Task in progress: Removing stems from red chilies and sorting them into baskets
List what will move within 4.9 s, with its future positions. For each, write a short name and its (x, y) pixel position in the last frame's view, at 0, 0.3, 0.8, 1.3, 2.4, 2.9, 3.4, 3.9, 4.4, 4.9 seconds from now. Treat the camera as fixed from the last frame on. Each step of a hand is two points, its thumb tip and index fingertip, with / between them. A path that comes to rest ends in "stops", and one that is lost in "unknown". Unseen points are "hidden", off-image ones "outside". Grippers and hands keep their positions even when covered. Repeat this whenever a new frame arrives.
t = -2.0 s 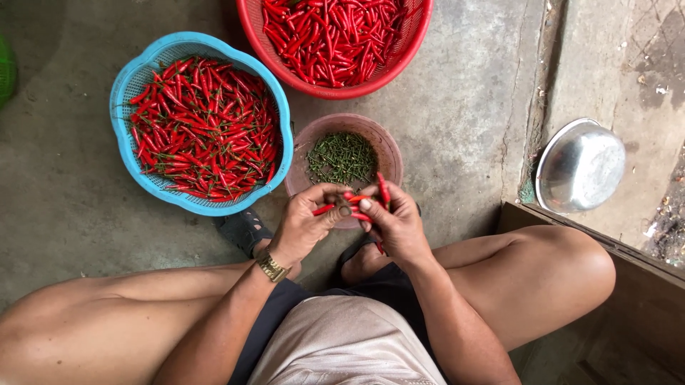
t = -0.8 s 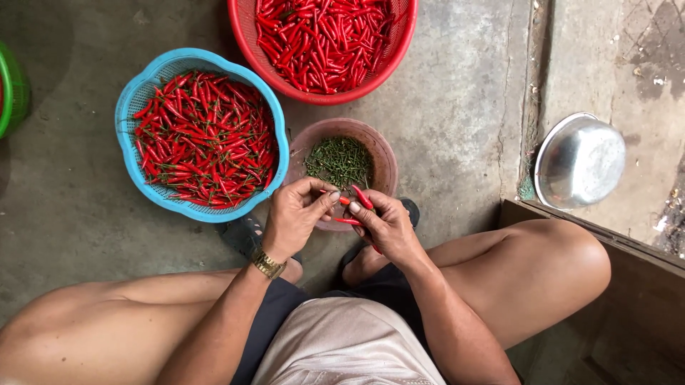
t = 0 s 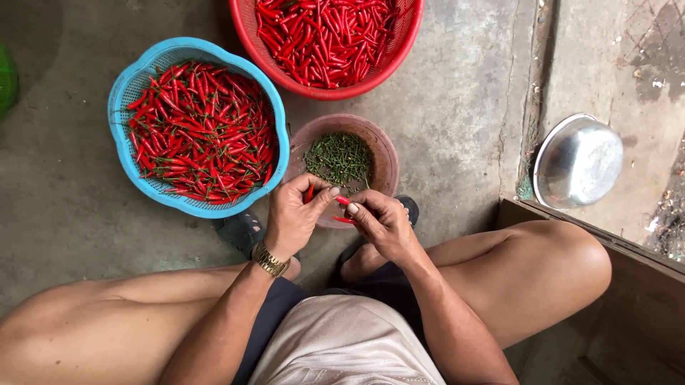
handful of red chilies with stems: (349, 215) (348, 224) (366, 227) (366, 232) (362, 217) (375, 200) (369, 202) (368, 199) (365, 204) (362, 209)
small bunch of destemmed red chilies: (323, 196) (332, 196) (316, 189) (323, 188) (319, 194) (310, 72) hidden hidden hidden hidden
left hand: (336, 190)/(332, 195) (326, 178)/(330, 190) (333, 185)/(328, 189) (321, 175)/(322, 186) (338, 191)/(333, 192) (314, 88)/(306, 82) (355, 206)/(358, 201) (337, 197)/(337, 194) (348, 202)/(343, 192) (333, 188)/(334, 186)
right hand: (349, 209)/(345, 211) (354, 207)/(345, 212) (361, 194)/(353, 203) (356, 201)/(352, 206) (352, 200)/(351, 209) (382, 181)/(375, 178) (378, 183)/(374, 181) (358, 196)/(360, 191) (358, 191)/(353, 186) (350, 199)/(346, 201)

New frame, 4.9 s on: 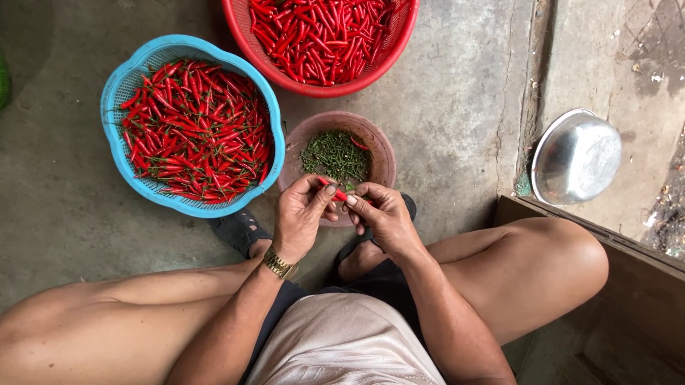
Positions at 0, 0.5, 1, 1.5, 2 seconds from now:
small bunch of destemmed red chilies: (334, 191) (327, 204) (325, 194) (324, 201) (334, 202)
left hand: (332, 186)/(334, 184) (337, 189)/(340, 190) (334, 190)/(333, 187) (322, 182)/(327, 184) (356, 209)/(350, 202)
right hand: (350, 197)/(345, 199) (370, 183)/(355, 165) (357, 195)/(351, 196) (371, 183)/(364, 184) (378, 178)/(375, 177)

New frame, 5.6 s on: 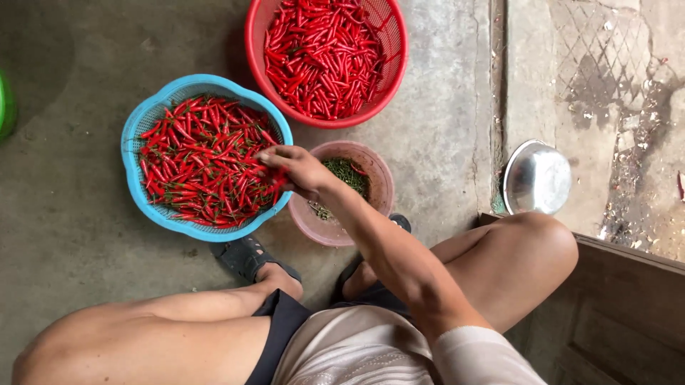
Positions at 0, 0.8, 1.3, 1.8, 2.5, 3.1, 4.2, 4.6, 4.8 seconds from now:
handful of red chilies with stems: (274, 171) (407, 241) (397, 237) (389, 221) (395, 235) (386, 211) (380, 213) (378, 222) (381, 217)
small bunch of destemmed red chilies: hidden (372, 212) (372, 212) (358, 215) (355, 208) (378, 215) (353, 201) (339, 195) (346, 198)
left hand: (69, 274)/(21, 165) (379, 214)/(380, 213) (367, 203)/(365, 217) (376, 214)/(370, 206) (350, 192)/(355, 200) (390, 217)/(390, 210) (369, 200)/(366, 197) (358, 189)/(352, 195) (364, 188)/(354, 198)
right hand: (264, 155)/(262, 159) (399, 219)/(389, 224) (387, 222)/(380, 228) (387, 196)/(381, 203) (378, 207)/(375, 210) (377, 196)/(375, 201) (384, 191)/(375, 194) (378, 202)/(372, 206) (378, 202)/(373, 210)

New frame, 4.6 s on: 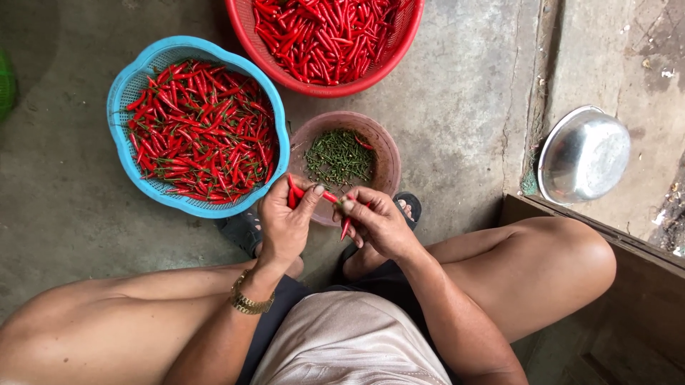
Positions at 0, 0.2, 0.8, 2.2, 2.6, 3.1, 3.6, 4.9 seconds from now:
handful of red chilies with stems: (347, 222) (350, 217) (369, 192) (377, 200) (361, 197) (343, 194) hidden (362, 202)
small bunch of destemmed red chilies: (302, 194) (306, 199) (296, 72) hidden hidden hidden hidden hidden
small bunch of destemmed red chilies: hidden hidden hidden (301, 202) (337, 207) (309, 189) (329, 194) (326, 196)
left hand: (323, 188)/(316, 194) (327, 188)/(315, 199) (321, 98)/(300, 88) (305, 175)/(313, 185) (356, 208)/(357, 203) (331, 188)/(328, 190) (322, 175)/(329, 188) (346, 197)/(344, 197)
right hand: (348, 201)/(342, 204) (348, 201)/(343, 209) (371, 178)/(366, 181) (352, 192)/(350, 197) (346, 218)/(353, 159) (345, 204)/(342, 196) (342, 208)/(333, 221) (342, 215)/(359, 162)

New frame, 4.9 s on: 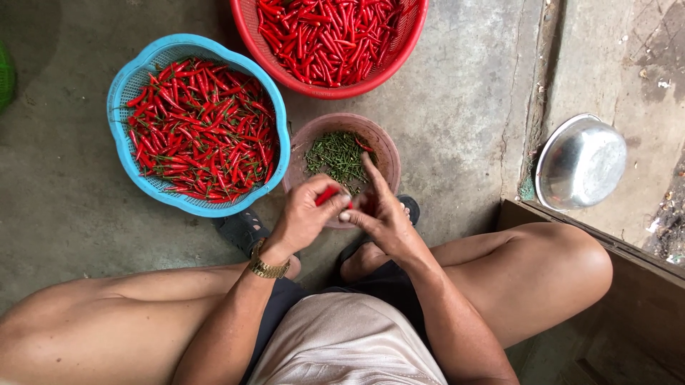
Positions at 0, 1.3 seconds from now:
small bunch of destemmed red chilies: (330, 197) (347, 206)
left hand: (350, 198)/(347, 198) (363, 212)/(361, 203)
right hand: (345, 216)/(363, 163) (373, 186)/(349, 166)

